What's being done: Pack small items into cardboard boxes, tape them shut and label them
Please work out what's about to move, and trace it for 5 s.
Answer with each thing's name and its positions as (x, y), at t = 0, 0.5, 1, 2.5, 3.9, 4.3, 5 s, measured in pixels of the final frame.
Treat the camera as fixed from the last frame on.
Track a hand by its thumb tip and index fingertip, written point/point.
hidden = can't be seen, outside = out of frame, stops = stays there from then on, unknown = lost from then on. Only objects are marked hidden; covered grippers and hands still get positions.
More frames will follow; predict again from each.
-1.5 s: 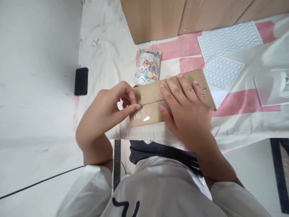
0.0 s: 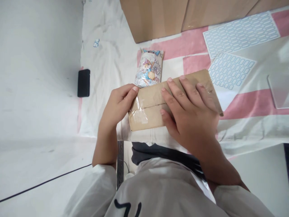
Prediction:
cardboard box with torn top flap: (174, 101) (172, 102) (151, 106) (166, 109) (166, 109) (166, 109) (173, 106)
partly used label sheet: (230, 75) (230, 75) (230, 75) (285, 105) (269, 119) (243, 116) (261, 90)
small label sticker: hidden hidden hidden hidden hidden outside (241, 101)
left hand: (140, 91)/(139, 97) (153, 140)/(131, 91) (140, 131)/(118, 92) (281, 123)/outside (278, 118)/(274, 126) (277, 120)/(284, 128) (199, 117)/(212, 94)
right hand: (165, 110)/(159, 91) (164, 110)/(158, 91) (254, 91)/(270, 80) outside outside outside (242, 103)/(236, 107)

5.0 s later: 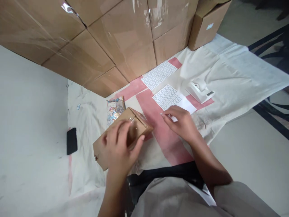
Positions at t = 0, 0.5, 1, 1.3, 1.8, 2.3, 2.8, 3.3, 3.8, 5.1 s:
cardboard box with torn top flap: (123, 136) (121, 136) (123, 136) (122, 135) (122, 135) (122, 135) (122, 135) (122, 136) (122, 136) outside
small label sticker: (163, 115) (141, 128) (141, 128) (141, 128) (141, 128) (140, 128) (140, 128) (141, 128) (140, 127) hidden
left hand: (141, 136)/(134, 123) (130, 145)/(124, 124) (131, 146)/(124, 123) (131, 146)/(125, 123) (131, 145)/(125, 123) (131, 146)/(125, 123) (131, 146)/(125, 123) (131, 145)/(125, 123) (131, 145)/(125, 123) (132, 139)/(135, 136)
right hand: (164, 115)/(163, 119) (149, 125)/(145, 128) (147, 126)/(142, 127) (147, 126)/(142, 127) (147, 125)/(142, 125) (146, 126)/(141, 127) (146, 127)/(141, 128) (150, 132)/(144, 134) (150, 132)/(142, 130) outside

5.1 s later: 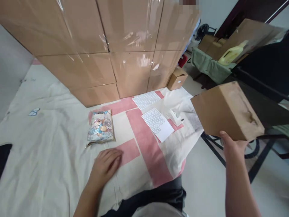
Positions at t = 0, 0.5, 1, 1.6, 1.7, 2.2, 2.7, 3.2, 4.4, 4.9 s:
cardboard box with torn top flap: (226, 112) (191, 94) (190, 91) (180, 94) (161, 107) (141, 133) (141, 134) (142, 130) (138, 130) (139, 129)
strip of clear tape: hidden hidden hidden hidden hidden hidden hidden (126, 119) (123, 130) (124, 125)
left hand: (118, 157)/(122, 153) (122, 156)/(126, 156) (123, 157)/(126, 156) (113, 136)/(116, 131) (118, 111)/(112, 92) (123, 114)/(124, 117) (121, 116)/(123, 121) (122, 129)/(125, 133) (119, 143)/(126, 137) (120, 143)/(127, 137)
right hand: (218, 132)/(240, 128) (188, 106)/(208, 100) (185, 103)/(202, 98) (180, 118)/(201, 96) (170, 131)/(185, 103) (156, 146)/(161, 120) unknown

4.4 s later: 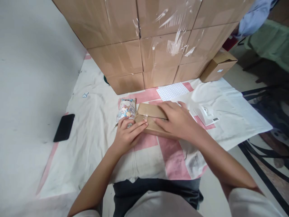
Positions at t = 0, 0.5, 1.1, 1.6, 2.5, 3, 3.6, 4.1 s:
cardboard box with torn top flap: (159, 121) (160, 120) (160, 120) (160, 120) (163, 122) (160, 124) (151, 122) (150, 122)
left hand: (140, 129)/(147, 124) (141, 129)/(148, 125) (141, 129)/(148, 124) (141, 129)/(149, 123) (138, 130)/(141, 125) (147, 118)/(147, 106) (146, 120)/(142, 110) (144, 118)/(142, 112)
right hand: (158, 117)/(159, 110) (146, 113)/(149, 109) (146, 114)/(150, 110) (146, 114)/(149, 108) (181, 144)/(193, 112) (173, 135)/(171, 119) (159, 124)/(164, 119) (160, 122)/(166, 119)

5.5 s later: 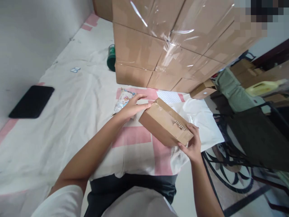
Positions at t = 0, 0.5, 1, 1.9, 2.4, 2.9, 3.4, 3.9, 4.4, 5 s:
cardboard box with torn top flap: (166, 124) (218, 118) (204, 93) hidden hidden hidden hidden hidden hidden hidden
long cardboard box with open flaps: hidden hidden hidden hidden (114, 31) (116, 29) (104, 34) (21, 63) (158, 100) (153, 150)
green bottle: (112, 58) (112, 58) (112, 58) (112, 58) (112, 58) (105, 52) (92, 54) (17, 126) (0, 157) (188, 136)
left hand: (150, 105)/(147, 98) (157, 128)/(158, 121) (155, 129)/(158, 124) (156, 129)/(158, 129) (157, 129)/(159, 128) (114, 68)/(103, 58) (99, 68)/(91, 54) (83, 129)/(92, 110) (30, 157)/(27, 126) (173, 150)/(184, 110)
right hand: (176, 143)/(186, 127) (223, 129)/(237, 128) (204, 97)/(215, 95) (183, 78)/(187, 72) (93, 50)/(95, 40) (102, 41)/(109, 35) (97, 47)/(102, 45) (65, 82)/(62, 80) (197, 126)/(184, 122) (169, 148)/(160, 149)

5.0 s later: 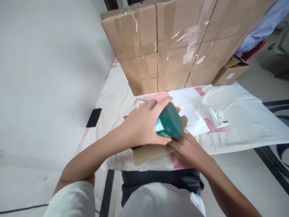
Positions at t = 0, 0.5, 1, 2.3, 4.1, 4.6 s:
long cardboard box with open flaps: (154, 140) (156, 133) (156, 132) (146, 132) (138, 132) (138, 132)
green bottle: (163, 122) (159, 125) (159, 129) (149, 129) (145, 129) (145, 129)
left hand: (165, 138)/(168, 103) (162, 135)/(163, 112) (160, 135)/(164, 113) (152, 126)/(154, 120) (190, 155)/(205, 151) (223, 128)/(215, 103)
right hand: (173, 141)/(164, 141) (176, 144)/(167, 141) (178, 142)/(173, 140) (172, 138)/(167, 135) unknown

